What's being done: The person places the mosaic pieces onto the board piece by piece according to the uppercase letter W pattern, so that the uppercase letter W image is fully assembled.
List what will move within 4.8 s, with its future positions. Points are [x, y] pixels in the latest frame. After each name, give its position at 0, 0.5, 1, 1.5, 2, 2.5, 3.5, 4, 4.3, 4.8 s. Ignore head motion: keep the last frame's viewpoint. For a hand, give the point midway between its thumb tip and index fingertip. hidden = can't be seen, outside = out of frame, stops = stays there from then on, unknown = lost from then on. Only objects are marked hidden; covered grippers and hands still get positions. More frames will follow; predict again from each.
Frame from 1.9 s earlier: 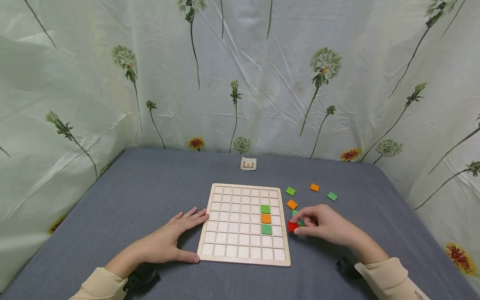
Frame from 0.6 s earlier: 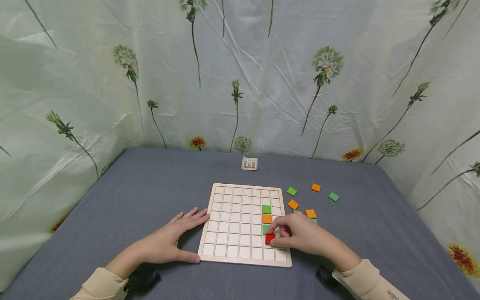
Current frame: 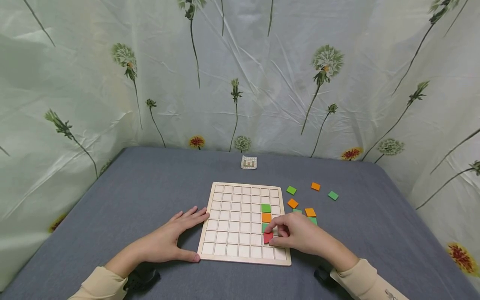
right hand: [267, 242] [266, 243] [266, 243] [265, 243] [270, 239] [301, 219] [314, 225] stops

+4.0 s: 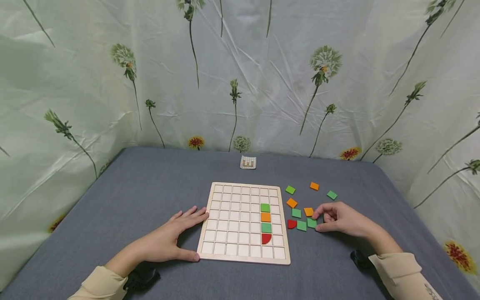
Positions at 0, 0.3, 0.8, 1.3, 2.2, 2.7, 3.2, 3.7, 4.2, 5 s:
green square tile: [312, 223] [312, 223] [312, 223] [311, 222] [292, 220] [279, 226] [269, 231] [261, 233] [257, 234] [256, 238]
right hand: [314, 225] [314, 226] [313, 227] [313, 225] [295, 225] [281, 231] [271, 236] [262, 239] [258, 240] [256, 243]

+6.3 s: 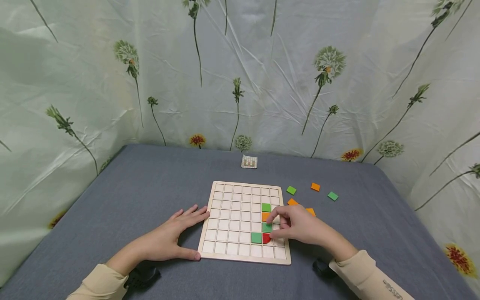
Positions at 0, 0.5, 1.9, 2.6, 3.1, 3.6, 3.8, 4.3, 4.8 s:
orange square tile: [311, 211] [311, 211] [310, 213] [310, 212] [310, 212] [309, 212] [308, 211] [294, 209] [277, 216]
right hand: [268, 232] [300, 213] [312, 215] [311, 214] [311, 215] [310, 214] [309, 214] [295, 214] [278, 222]

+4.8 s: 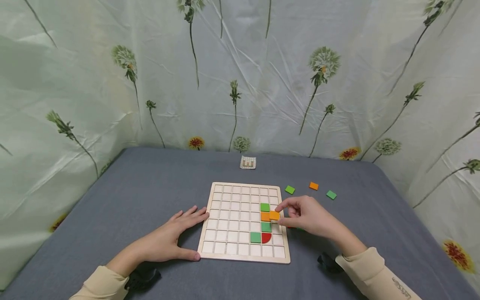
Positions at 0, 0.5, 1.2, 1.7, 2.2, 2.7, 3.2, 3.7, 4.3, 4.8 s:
orange square tile: [275, 215] [261, 225] [249, 234] [246, 236] [244, 236] [244, 236] [244, 237] [244, 236] [247, 239] [247, 239]
right hand: [276, 221] [263, 231] [249, 239] [246, 241] [245, 241] [245, 241] [244, 241] [245, 240] [269, 223] [292, 217]

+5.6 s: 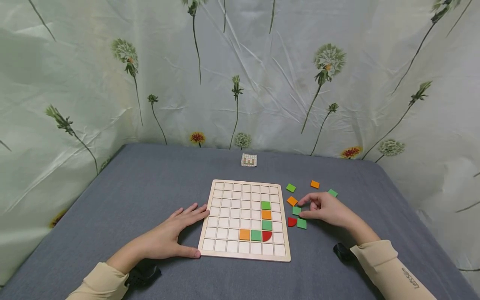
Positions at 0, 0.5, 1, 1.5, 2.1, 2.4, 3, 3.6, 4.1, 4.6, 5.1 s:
green square tile: [297, 211] [296, 211] [297, 211] [297, 212] [299, 212] [299, 212] [299, 209] [291, 207] [271, 213] [257, 221] [250, 225]
right hand: [298, 213] [298, 214] [298, 214] [298, 215] [300, 215] [301, 215] [300, 213] [292, 211] [273, 218] [257, 226] [251, 231]

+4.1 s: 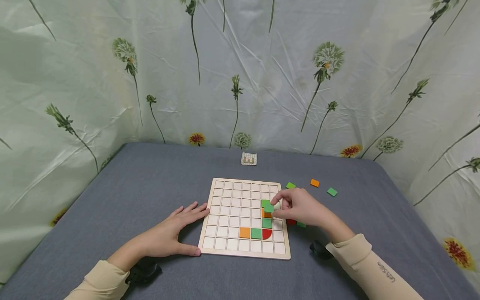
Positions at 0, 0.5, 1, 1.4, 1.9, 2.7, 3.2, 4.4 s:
green square tile: [269, 208] [254, 216] [248, 220] stops
right hand: [270, 213] [255, 221] [249, 225] [247, 226] [247, 226] [255, 219] [279, 200] [293, 203]

